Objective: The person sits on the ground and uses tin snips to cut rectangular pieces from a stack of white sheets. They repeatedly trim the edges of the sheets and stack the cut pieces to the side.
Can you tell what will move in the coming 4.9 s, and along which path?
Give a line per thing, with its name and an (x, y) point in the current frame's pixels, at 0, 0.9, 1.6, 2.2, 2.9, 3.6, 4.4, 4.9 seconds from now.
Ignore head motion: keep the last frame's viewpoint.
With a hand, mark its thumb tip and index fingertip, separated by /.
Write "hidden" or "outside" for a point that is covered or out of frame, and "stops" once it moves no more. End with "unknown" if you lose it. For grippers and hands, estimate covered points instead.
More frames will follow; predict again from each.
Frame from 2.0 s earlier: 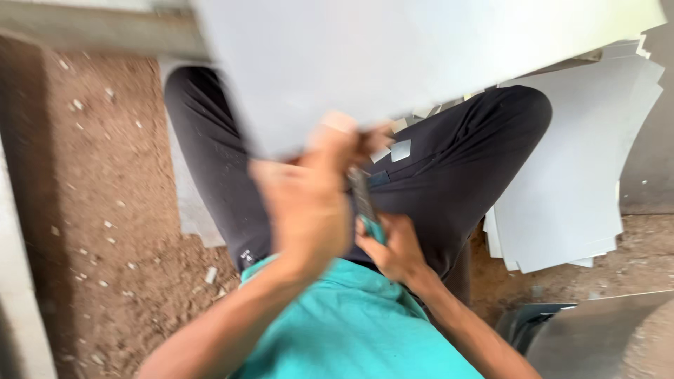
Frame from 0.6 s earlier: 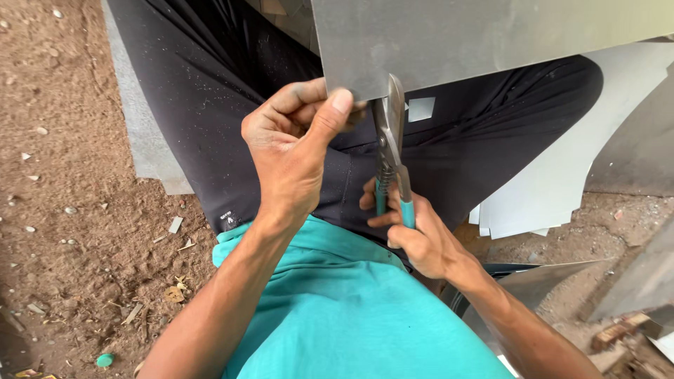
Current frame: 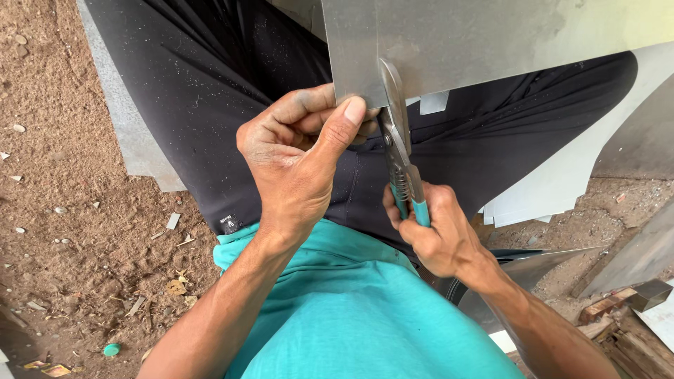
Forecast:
tin snips with teal handles: (400, 153) (465, 189) (472, 176) (447, 190) (389, 167) (394, 159) (461, 192) (452, 191)
thin metal sheet: (474, 42) (339, 68) (338, 54) (369, 44) (486, 61) (480, 66) (355, 59) (394, 51)
left hand: (348, 114)/(348, 99) (484, 131)/(478, 118) (484, 131)/(478, 110) (335, 125)/(313, 85) (353, 120)/(353, 102) outside/(345, 39) (466, 145)/(458, 132) (496, 142)/(477, 123)
right hand: (407, 226)/(391, 210) (433, 260)/(424, 210) (446, 230)/(438, 223) (439, 237)/(435, 232) (391, 253)/(362, 195) (410, 231)/(395, 218) (440, 253)/(432, 207) (438, 228)/(446, 224)

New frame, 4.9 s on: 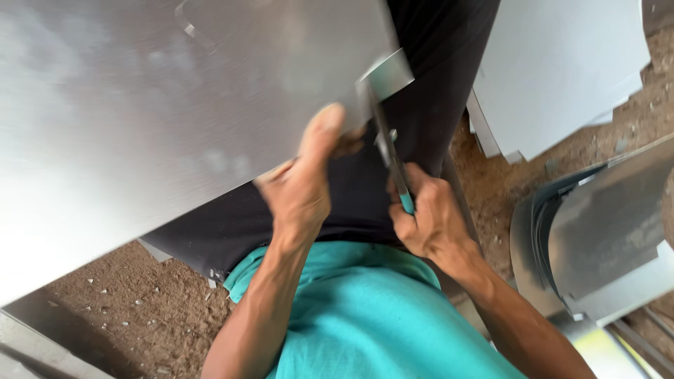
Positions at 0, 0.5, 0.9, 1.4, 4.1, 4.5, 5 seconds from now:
tin snips with teal handles: (392, 156) (353, 161) (386, 221) (386, 221) (347, 140) (293, 128) (284, 122)
thin metal sheet: (158, 105) (71, 68) (318, 32) (592, 97) outside stops
thin metal sheet: hidden hidden hidden hidden hidden (44, 20) (72, 17)
left hand: (332, 110)/(325, 96) (209, 163)/(202, 153) (386, 195)/(368, 175) (566, 109)/(550, 102) unknown
right hand: (398, 199)/(401, 192) (385, 215)/(383, 202) (457, 257)/(456, 217) (563, 167)/(538, 169) (385, 212)/(370, 192) (356, 196)/(309, 163) (333, 178)/(294, 147)

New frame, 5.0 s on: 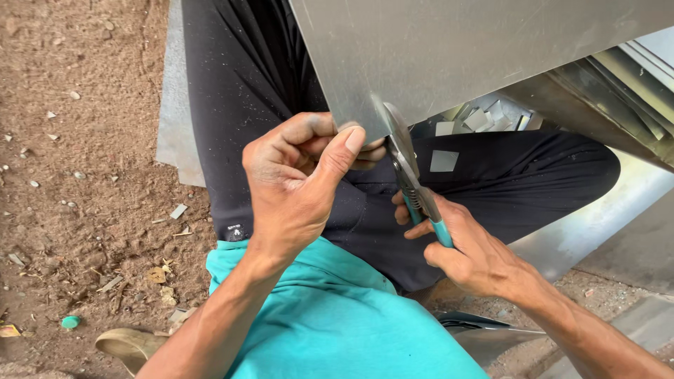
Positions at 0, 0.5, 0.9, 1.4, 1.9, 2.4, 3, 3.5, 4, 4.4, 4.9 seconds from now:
tin snips with teal handles: (411, 177) (410, 171) (467, 227) (458, 249) (451, 245) (476, 273) (438, 240) (410, 219) (411, 213) (482, 268) (494, 234)
thin metal sheet: (453, 47) (439, 45) (418, 54) (438, 113) (428, 110) (498, 128) (595, 149) (530, 129) (530, 120) (456, 98) (402, 96)
left hand: (353, 136)/(359, 134) (351, 125)/(351, 135) (430, 129)/(410, 152) (486, 212)/(478, 197) (479, 209)/(472, 195) (536, 228)/(534, 209) (409, 158)/(412, 135) (399, 161)/(391, 152) (416, 129)/(400, 132) (480, 161)/(462, 177) (515, 191)/(512, 178)
right hand: (434, 255)/(399, 197) (431, 231)/(420, 224) (456, 301)/(422, 244) (414, 307)/(415, 255) (411, 298)/(406, 275) (446, 312)/(445, 301) (414, 301)/(404, 274) (391, 304)/(376, 243) (396, 279)/(389, 271) (436, 319)/(429, 266) (435, 288)/(442, 238)

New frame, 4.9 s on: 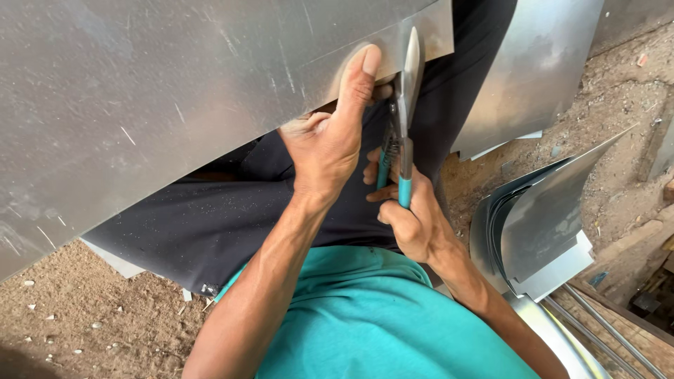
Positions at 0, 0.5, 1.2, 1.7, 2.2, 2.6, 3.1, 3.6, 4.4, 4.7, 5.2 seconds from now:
tin snips with teal handles: (401, 121) (403, 114) (389, 167) (248, 224) (151, 227) (179, 203) (432, 176) (415, 169) (461, 198) (413, 199) (293, 236)
thin metal sheet: (179, 89) (160, 89) (113, 74) (148, 55) (132, 66) (117, 75) (192, 96) (208, 101) (162, 130) (138, 134) (281, 68)
left hand: (369, 73)/(365, 60) (365, 65)/(359, 49) outside (75, 201)/(75, 165) (86, 207)/(89, 189) (62, 200)/(70, 191) (329, 115)/(329, 132) (370, 124)/(367, 114) (460, 168)/(425, 139) outside (184, 176)/(182, 152)
right hand: (389, 210)/(371, 158) (396, 183)/(396, 172) (395, 200)/(386, 191) (334, 255)/(298, 222) (284, 263)/(245, 220) (292, 233)/(284, 230) (410, 250)/(386, 200) (392, 249)/(371, 204) (422, 230)/(412, 219) (403, 229)/(393, 224) (360, 272)/(325, 229)

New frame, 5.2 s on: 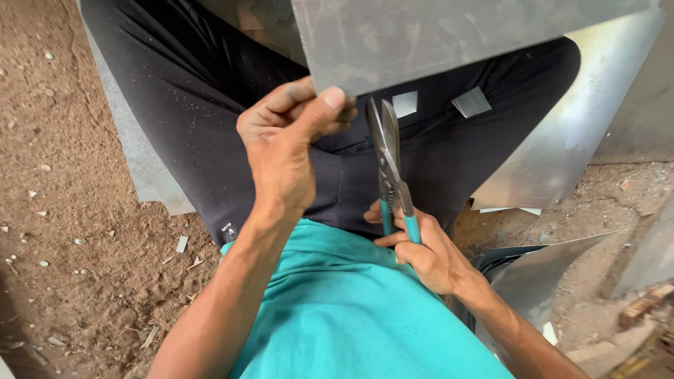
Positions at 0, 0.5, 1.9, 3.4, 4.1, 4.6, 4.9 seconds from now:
tin snips with teal handles: (391, 174) (388, 159) (448, 164) (388, 225) stops
thin metal sheet: (453, 37) (446, 45) (299, 66) outside (584, 272) (580, 322) (580, 322)
left hand: (333, 93)/(333, 79) (337, 103)/(337, 89) (447, 113)/(445, 102) (352, 117)/(355, 105) (566, 280)/(550, 270) (501, 207)/(492, 182) (503, 157)/(472, 120)
right hand: (401, 248)/(374, 207) (397, 233)/(375, 194) (421, 228)/(418, 185) (530, 89)/(497, 54) outside (535, 287)/(534, 284) (508, 202)/(497, 213)

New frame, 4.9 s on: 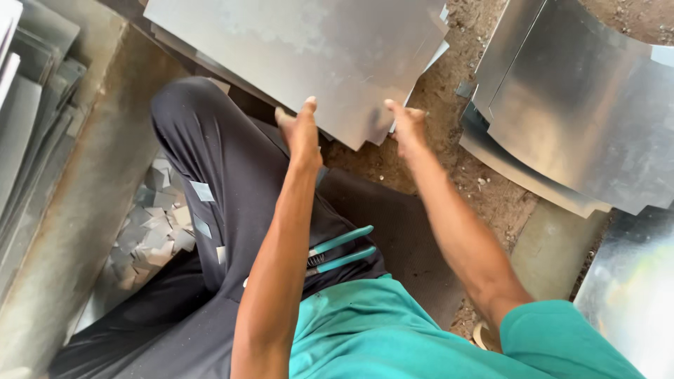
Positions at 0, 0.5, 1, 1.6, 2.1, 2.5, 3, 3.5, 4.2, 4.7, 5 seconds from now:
thin metal sheet: (316, 53) (308, 32) (348, 40) (334, 54) (363, 19) (577, 70) (577, 139) stops
notched white metal sheets: hidden hidden hidden hidden hidden (300, 66) (300, 66) (307, 72) (297, 62) (395, 44) (554, 77)
left hand: (314, 97)/(272, 106) (283, 62)/(277, 74) (305, 37)/(299, 36) (329, 97)/(310, 121) (317, 57)/(317, 61) (516, 154)/(512, 149) (331, 123)/(314, 124) (313, 102)/(303, 117) (318, 98)/(318, 111) (290, 56)/(311, 64) (495, 141)/(487, 139)
right hand: (381, 96)/(391, 110) (375, 87)/(382, 94) (386, 87)/(390, 89) (388, 94)/(391, 99) (424, 51)/(434, 45) (656, 149)/(666, 140) (445, 105)/(451, 99) (376, 92)/(380, 93) (364, 73)/(376, 75) (525, 59)/(535, 40) (618, 170)/(642, 152)

